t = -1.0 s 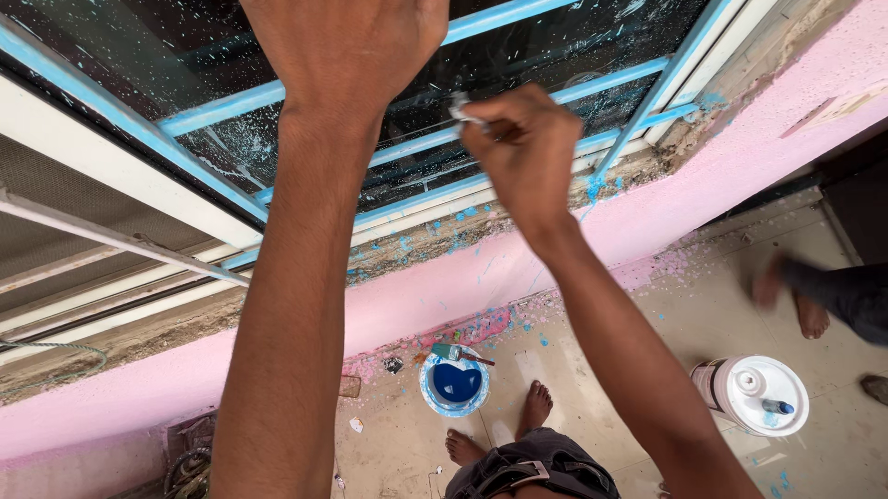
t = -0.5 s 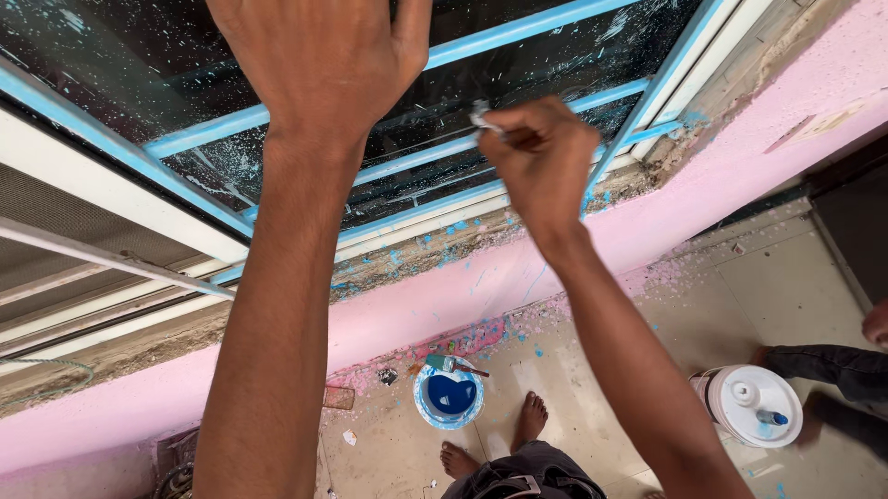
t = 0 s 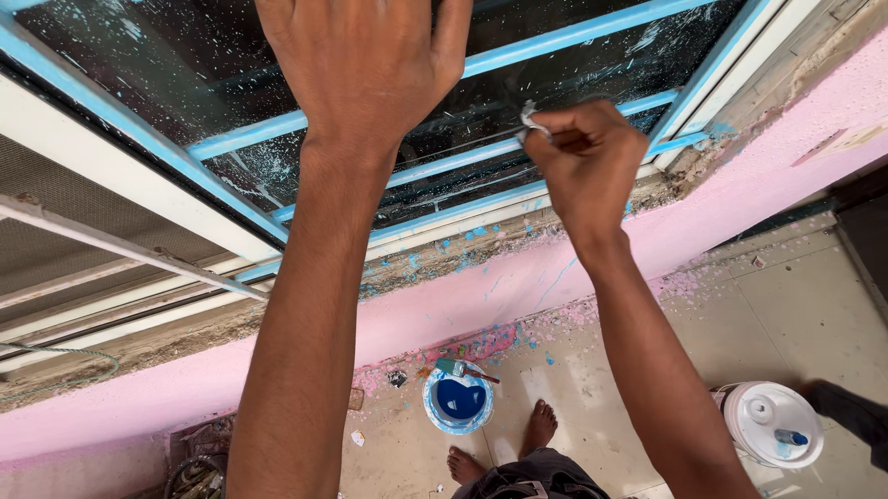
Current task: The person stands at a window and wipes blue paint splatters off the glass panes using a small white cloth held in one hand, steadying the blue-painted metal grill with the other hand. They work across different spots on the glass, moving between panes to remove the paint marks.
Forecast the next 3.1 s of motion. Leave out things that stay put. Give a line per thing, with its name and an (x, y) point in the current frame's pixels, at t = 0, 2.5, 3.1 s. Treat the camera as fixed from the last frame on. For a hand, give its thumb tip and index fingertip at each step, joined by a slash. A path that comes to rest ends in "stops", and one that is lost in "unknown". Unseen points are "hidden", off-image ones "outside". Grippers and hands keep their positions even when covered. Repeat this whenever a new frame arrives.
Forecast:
small white cloth: (530, 121) (448, 148) (438, 155)
right hand: (530, 128)/(530, 120) (458, 158)/(457, 141) (452, 165)/(451, 149)

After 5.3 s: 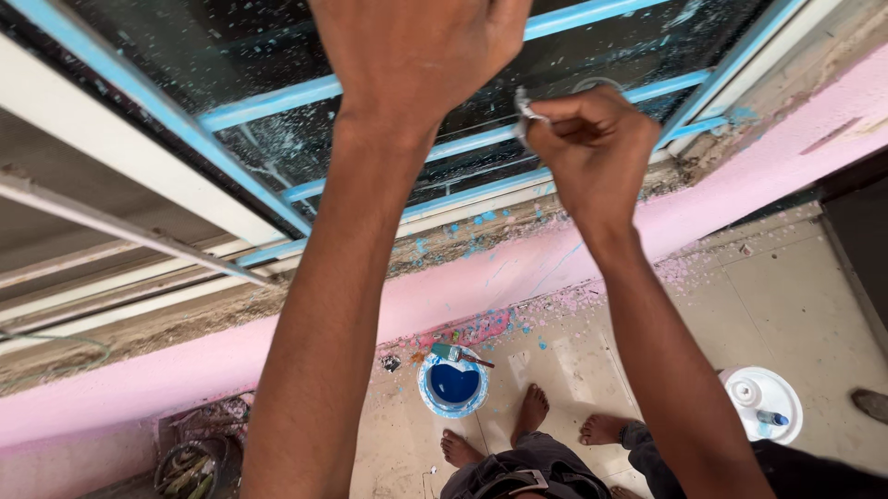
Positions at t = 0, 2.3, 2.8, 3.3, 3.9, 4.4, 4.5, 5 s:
small white cloth: (524, 111) (436, 133) (496, 116) (494, 116) (466, 121) (491, 120) (505, 115) (509, 113)
right hand: (530, 118)/(533, 105) (445, 140)/(444, 122) (497, 124)/(499, 110) (495, 128)/(501, 110) (473, 133)/(479, 114) (492, 134)/(496, 113) (507, 133)/(514, 111) (511, 127)/(520, 105)

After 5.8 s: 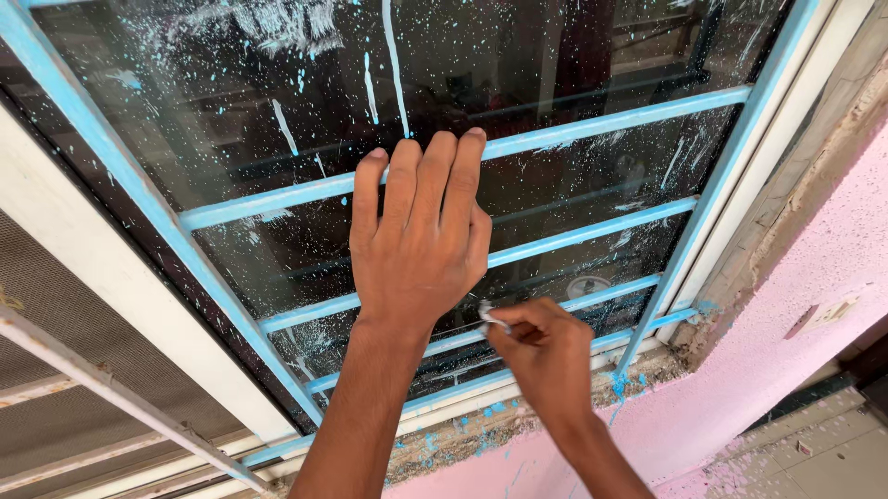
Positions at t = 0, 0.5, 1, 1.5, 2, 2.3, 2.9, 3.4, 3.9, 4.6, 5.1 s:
small white cloth: (488, 316) (445, 332) (467, 321) (467, 323) (500, 313) (447, 327) (461, 317) (461, 320) (467, 322) (465, 326) (411, 340)
left hand: (457, 191)/(467, 131) (460, 192)/(469, 134) (460, 195)/(466, 136) (462, 195)/(469, 136) (463, 196)/(471, 136) (461, 199)/(469, 132) (439, 213)/(448, 139) (399, 209)/(387, 147) (399, 208)/(392, 149) (399, 210)/(398, 149) (398, 209)/(399, 147)
right hand: (492, 328)/(491, 312) (454, 345)/(454, 325) (475, 335)/(472, 317) (474, 335)/(472, 318) (502, 328)/(503, 310) (456, 337)/(455, 320) (467, 329)/(465, 312) (466, 332)/(465, 317) (465, 334)/(466, 317) (465, 338)/(463, 321) (419, 351)/(415, 334)

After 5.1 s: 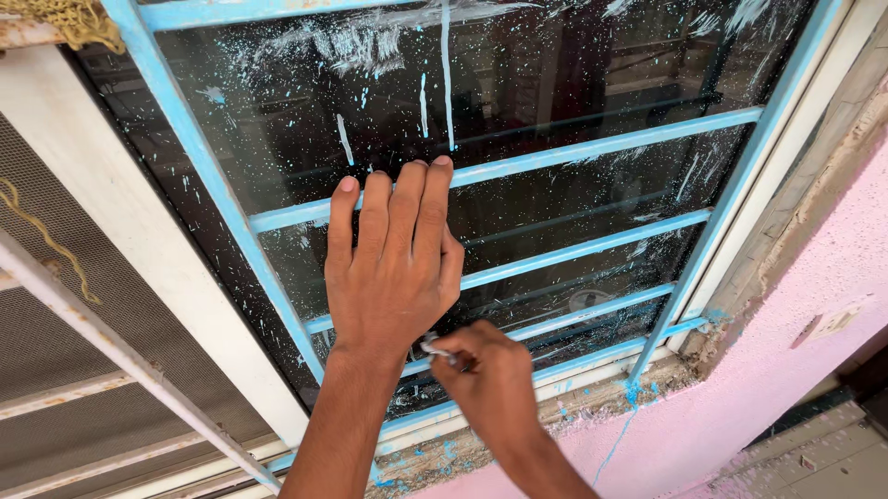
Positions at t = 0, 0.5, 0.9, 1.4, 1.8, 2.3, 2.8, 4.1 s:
small white cloth: (431, 347) (419, 355) (470, 336) (465, 339) (422, 363) (422, 360) (450, 340) (445, 341)
right hand: (439, 358)/(436, 341) (424, 363)/(424, 345) (474, 350)/(471, 334) (468, 353)/(466, 336) (420, 367)/(417, 350) (429, 366)/(428, 347) (457, 353)/(456, 335) (451, 354)/(450, 334)

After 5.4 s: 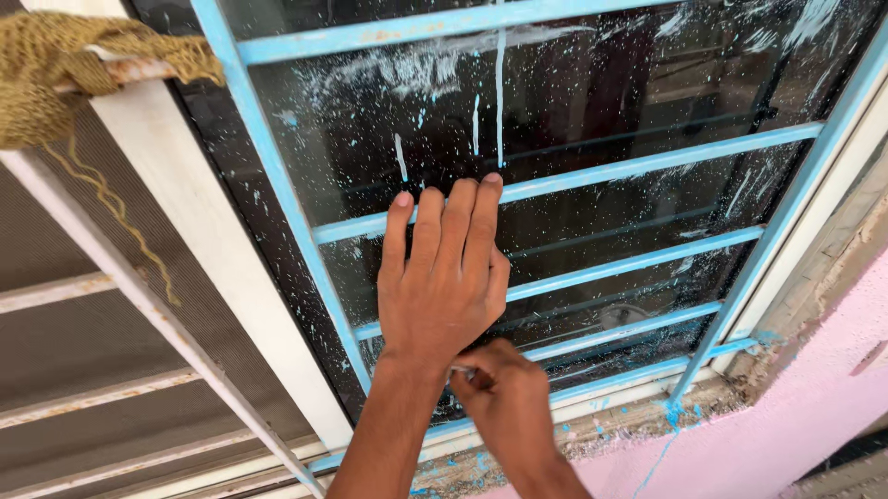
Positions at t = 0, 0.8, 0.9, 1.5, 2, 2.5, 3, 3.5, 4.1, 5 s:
small white cloth: (458, 370) (439, 361) (426, 365) (410, 372) (451, 362) (459, 360) (420, 373) (420, 373) (427, 372) (424, 381)
left hand: (480, 235)/(486, 177) (415, 244)/(424, 182) (413, 241)/(420, 184) (410, 240)/(421, 187) (414, 241)/(424, 186) (419, 243)/(426, 186) (422, 242)/(421, 189) (419, 240)/(420, 188) (421, 241)/(420, 189) (427, 243)/(427, 188)
right hand: (459, 377)/(459, 357) (443, 375)/(440, 356) (431, 376)/(431, 360) (422, 383)/(416, 368) (459, 375)/(453, 357) (463, 375)/(460, 358) (428, 380)/(424, 364) (430, 384)/(427, 366) (434, 383)/(433, 366) (417, 391)/(417, 372)

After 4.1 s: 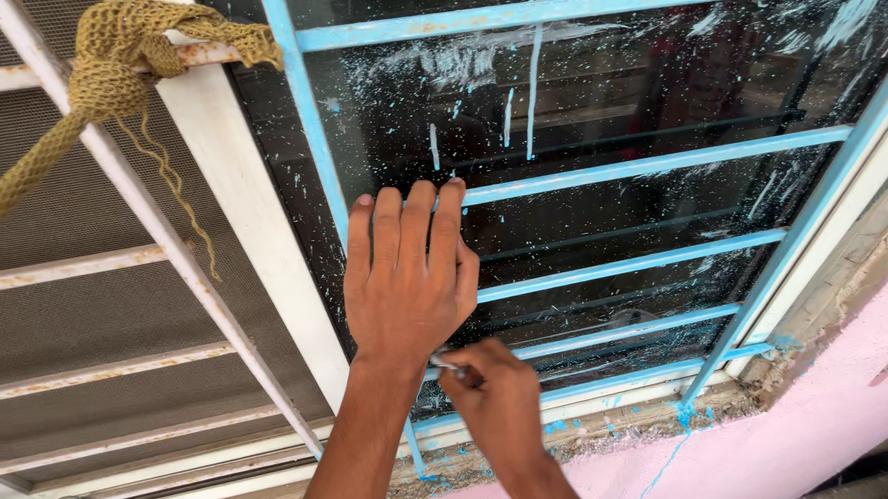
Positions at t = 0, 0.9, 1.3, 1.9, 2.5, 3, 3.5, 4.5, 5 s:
right hand: (448, 373)/(448, 356) (431, 380)/(432, 361) (425, 381)/(426, 364) (422, 388)/(427, 370) (433, 373)/(435, 358) (449, 370)/(448, 353) (448, 379)/(450, 359) (438, 376)/(437, 355) (435, 378)/(436, 360)

